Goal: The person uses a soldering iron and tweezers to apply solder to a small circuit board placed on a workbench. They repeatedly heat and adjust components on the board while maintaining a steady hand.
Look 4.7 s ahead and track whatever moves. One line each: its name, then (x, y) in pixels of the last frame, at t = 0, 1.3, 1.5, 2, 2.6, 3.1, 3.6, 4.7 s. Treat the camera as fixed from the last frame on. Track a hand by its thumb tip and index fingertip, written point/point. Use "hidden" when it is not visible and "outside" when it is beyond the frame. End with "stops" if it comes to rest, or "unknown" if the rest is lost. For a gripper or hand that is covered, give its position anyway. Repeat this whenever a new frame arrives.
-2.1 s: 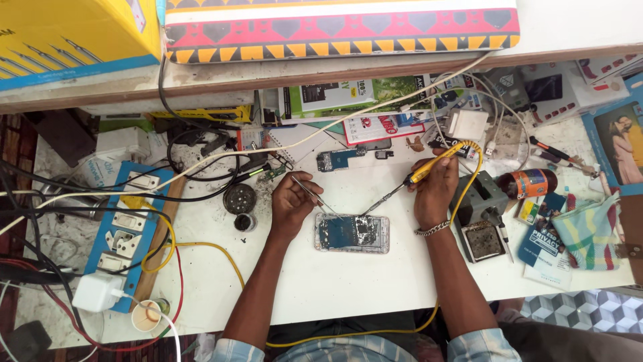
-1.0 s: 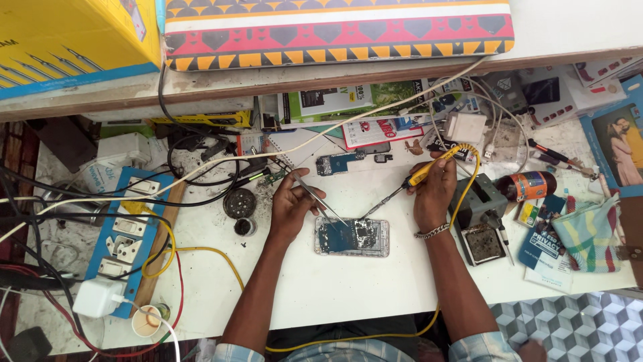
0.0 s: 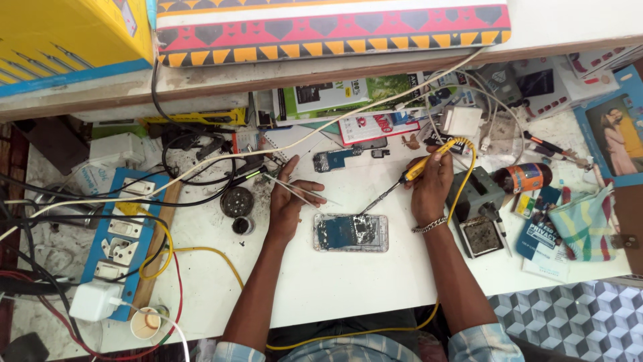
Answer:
metal tweezers: (298, 190) (319, 196) (320, 196) (319, 197) (313, 195) (306, 189) (308, 190) (296, 200)
left hand: (306, 188)/(296, 158) (318, 194)/(322, 184) (316, 193)/(321, 182) (318, 195)/(321, 182) (310, 189)/(307, 171) (303, 186)/(272, 156) (302, 186)/(272, 157) (289, 188)/(284, 157)

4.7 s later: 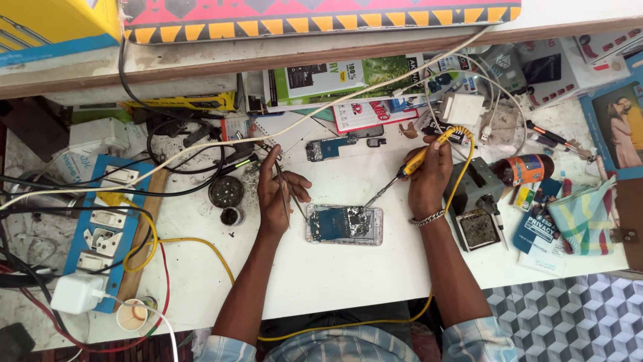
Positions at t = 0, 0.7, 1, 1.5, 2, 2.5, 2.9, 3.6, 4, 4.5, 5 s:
metal tweezers: (290, 191) (294, 192) (298, 187) (300, 186) (300, 185) (298, 183) (297, 180) stops
left hand: (283, 179)/(278, 146) (293, 182)/(269, 145) (293, 178)/(269, 145) stops

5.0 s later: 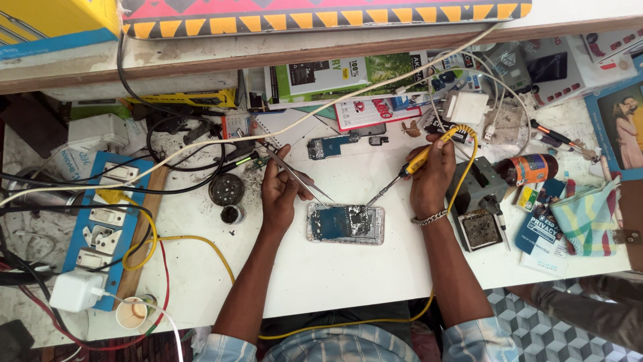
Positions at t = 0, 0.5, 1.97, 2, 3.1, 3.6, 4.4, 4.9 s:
metal tweezers: (298, 176) (298, 174) (304, 179) (304, 179) (305, 179) (305, 180) (306, 180) (310, 184)
left hand: (295, 174)/(286, 148) (292, 170)/(262, 143) (299, 175)/(272, 144) (299, 175)/(271, 145) (300, 174)/(272, 144) (303, 176)/(274, 144) (305, 179)/(277, 144) (306, 182)/(291, 149)

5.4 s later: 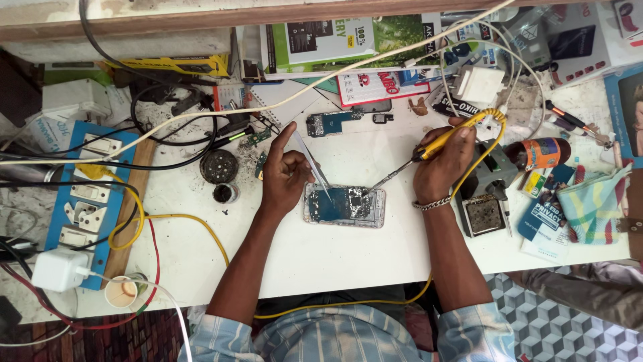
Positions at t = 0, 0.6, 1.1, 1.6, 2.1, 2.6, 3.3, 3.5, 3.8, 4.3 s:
yellow soldering iron: (422, 155) (419, 154) (418, 153) (419, 154) (419, 154) (420, 155) (409, 153) stops
right hand: (468, 129)/(452, 122) (467, 129)/(450, 122) (463, 126)/(447, 123) (463, 124)/(445, 123) (462, 124)/(444, 124) (463, 126)/(445, 123) (446, 123)/(432, 122) stops

